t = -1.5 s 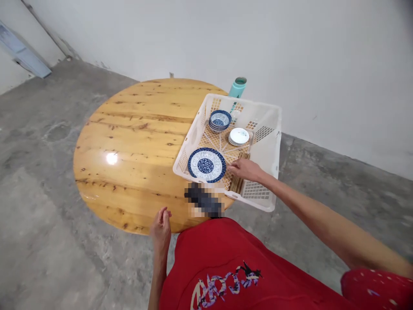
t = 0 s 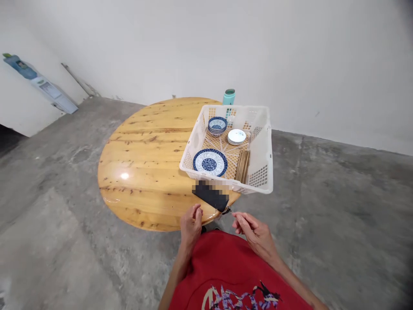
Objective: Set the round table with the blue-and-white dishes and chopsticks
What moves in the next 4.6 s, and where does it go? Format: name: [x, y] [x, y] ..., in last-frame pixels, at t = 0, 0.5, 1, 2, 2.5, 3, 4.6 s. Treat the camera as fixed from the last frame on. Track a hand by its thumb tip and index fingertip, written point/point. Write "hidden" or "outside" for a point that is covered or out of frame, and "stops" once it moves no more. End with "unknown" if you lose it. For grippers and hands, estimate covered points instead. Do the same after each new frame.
blue-and-white plate: [210, 164] [210, 164] [210, 164] [210, 164] [210, 163] [210, 163] [178, 181]
left hand: [199, 210]/[202, 207] [211, 225]/[214, 223] [205, 225]/[210, 224] [160, 204]/[165, 203] [170, 197]/[174, 197] [168, 199]/[172, 198] [161, 183]/[158, 191]
right hand: [238, 215]/[231, 218] [240, 226]/[232, 229] [241, 233]/[233, 234] [227, 165]/[230, 170] [222, 168]/[227, 171] [219, 167]/[227, 169] [193, 180]/[204, 188]

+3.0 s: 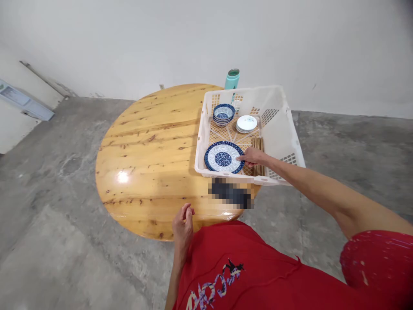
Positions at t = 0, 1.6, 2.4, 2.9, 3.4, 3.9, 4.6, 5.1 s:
blue-and-white plate: [224, 158] [203, 189] [166, 230] [160, 218] [149, 196] stops
left hand: [189, 208]/[192, 205] [179, 193]/[177, 204] [150, 231]/[153, 238] [142, 218]/[145, 224] [135, 192]/[133, 198] [137, 188]/[132, 193] unknown
right hand: [233, 161]/[243, 162] [218, 185]/[230, 191] [180, 229]/[185, 232] [175, 219]/[177, 224] [163, 203]/[160, 207] stops

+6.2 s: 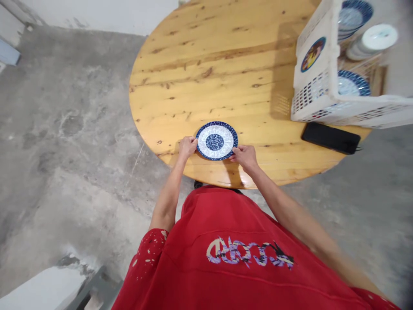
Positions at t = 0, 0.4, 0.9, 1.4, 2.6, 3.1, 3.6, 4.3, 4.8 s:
blue-and-white bowl: [352, 16] [352, 16] [352, 16] [352, 16] [344, 12] outside [385, 31] [220, 138] [218, 140]
left hand: [196, 140]/[196, 146] [192, 133]/[192, 141] [215, 109]/[215, 114] [317, 72]/[302, 78] [348, 5]/[328, 18] outside [359, 34]/[338, 52] [208, 139]/[210, 141] [208, 140]/[210, 140]
right hand: [232, 149]/[232, 152] [236, 145]/[235, 151] [377, 124]/[356, 134] outside [361, 12]/[354, 17] outside unknown

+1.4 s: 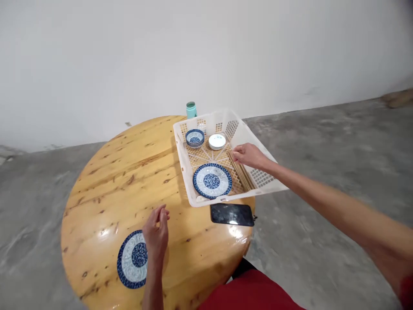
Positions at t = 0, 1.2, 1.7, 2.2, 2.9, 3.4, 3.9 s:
blue-and-white bowl: [195, 136] [195, 138] [203, 128] [162, 206] [144, 255] [143, 259] [143, 259]
left hand: [163, 210]/[165, 207] [191, 140]/[189, 143] [196, 132]/[191, 131] [149, 212]/[154, 212] [131, 262]/[138, 259] [132, 263]/[139, 257] [133, 262]/[140, 254]
right hand: [233, 155]/[233, 160] [203, 137]/[204, 137] [214, 129]/[212, 126] unknown

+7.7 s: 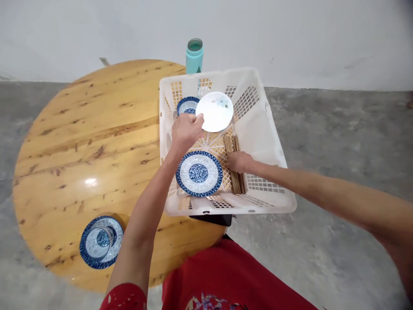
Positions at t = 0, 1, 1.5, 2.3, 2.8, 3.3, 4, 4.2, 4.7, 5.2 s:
small white dish: [214, 112] [161, 230] [155, 231] [148, 237] [149, 243] stops
pair of wooden chopsticks: hidden hidden hidden [166, 237] [159, 248] [149, 257] [150, 249] [146, 255] [147, 251] [147, 251]
left hand: [200, 115]/[200, 128] [155, 237]/[164, 251] [148, 236]/[155, 250] [141, 242]/[148, 255] [142, 247]/[147, 261] [147, 278]/[151, 288] [157, 278]/[158, 284] [154, 279]/[155, 286] [144, 260]/[147, 266] [144, 254]/[147, 261]

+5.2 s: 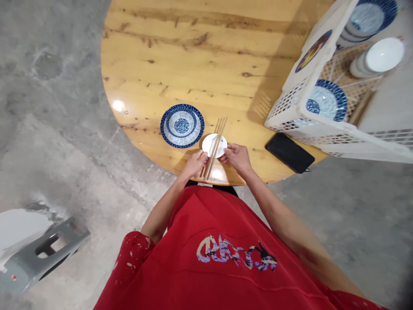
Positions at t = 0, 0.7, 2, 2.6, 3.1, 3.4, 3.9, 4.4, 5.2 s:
left hand: [206, 153]/[207, 159] [217, 163]/[214, 167] [214, 162]/[213, 167] [204, 160]/[207, 167] [200, 161]/[208, 167] [201, 161]/[208, 166] [200, 160]/[206, 164] [202, 157]/[205, 161] [194, 150]/[197, 154]
right hand: [224, 151]/[222, 150] [228, 146]/[225, 145] [228, 142]/[226, 142] [235, 123]/[232, 117] [230, 105]/[223, 109] [228, 106]/[222, 110] [228, 107]/[222, 111] [233, 120]/[232, 130] [221, 146]/[219, 149]

